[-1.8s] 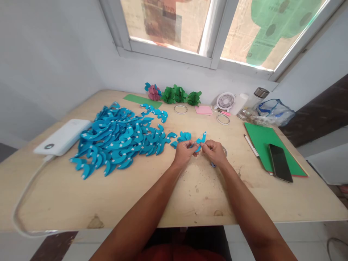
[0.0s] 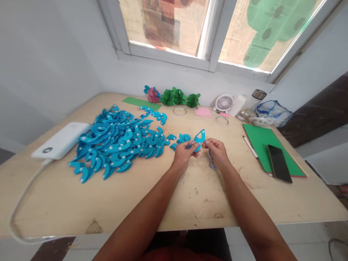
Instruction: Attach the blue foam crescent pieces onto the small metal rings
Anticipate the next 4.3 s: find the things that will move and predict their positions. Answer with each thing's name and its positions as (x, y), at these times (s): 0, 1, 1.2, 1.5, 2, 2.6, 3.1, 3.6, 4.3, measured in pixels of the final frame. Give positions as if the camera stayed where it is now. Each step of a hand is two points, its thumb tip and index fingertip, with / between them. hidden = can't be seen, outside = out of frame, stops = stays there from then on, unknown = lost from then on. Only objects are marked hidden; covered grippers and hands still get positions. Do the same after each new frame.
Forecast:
right hand: (205, 141)/(204, 147) (202, 145)/(199, 143) (201, 145)/(199, 144) (201, 145)/(200, 145) (201, 145)/(200, 145) (198, 147)/(197, 147) (198, 146)/(198, 147) stops

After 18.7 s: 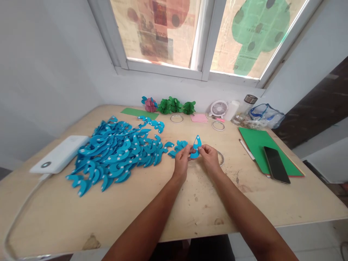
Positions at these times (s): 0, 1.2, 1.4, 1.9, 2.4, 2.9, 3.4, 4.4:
blue foam crescent pieces with white dots: (195, 147) (202, 157) (199, 156) hidden hidden hidden hidden hidden
small metal ring: (218, 125) (218, 125) (218, 125) (218, 125) (218, 125) (218, 125) (218, 125) (217, 136)
left hand: (191, 147)/(195, 149) (205, 156)/(202, 161) (200, 158)/(197, 163) (122, 156)/(118, 145) (179, 167)/(181, 160) (184, 158)/(184, 150) (183, 156)/(184, 151) (181, 154)/(183, 151)
right hand: (198, 148)/(197, 151) (204, 145)/(204, 147) (205, 146)/(202, 148) (208, 143)/(204, 141) (231, 164)/(229, 159) (231, 155)/(228, 150) (223, 138)/(222, 133) (219, 141)/(217, 141)

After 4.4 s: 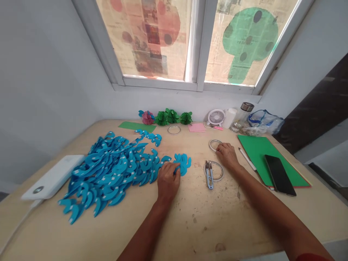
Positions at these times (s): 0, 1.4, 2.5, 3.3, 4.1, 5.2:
blue-grey thread snips: (209, 175) (209, 175) (209, 175) (204, 168) (204, 127) (204, 127)
pink thread snips: (216, 128) (223, 135) (210, 180) (237, 172) (236, 175) (232, 177)
left hand: (178, 170)/(181, 166) (178, 169)/(181, 164) (192, 156)/(191, 160) (208, 180)/(205, 174) (204, 173)/(207, 176) (182, 180)/(182, 178)
right hand: (218, 152)/(217, 152) (224, 138)/(221, 136) (215, 185)/(209, 189) (236, 179)/(233, 172) (239, 173)/(234, 175) (236, 177)/(230, 175)

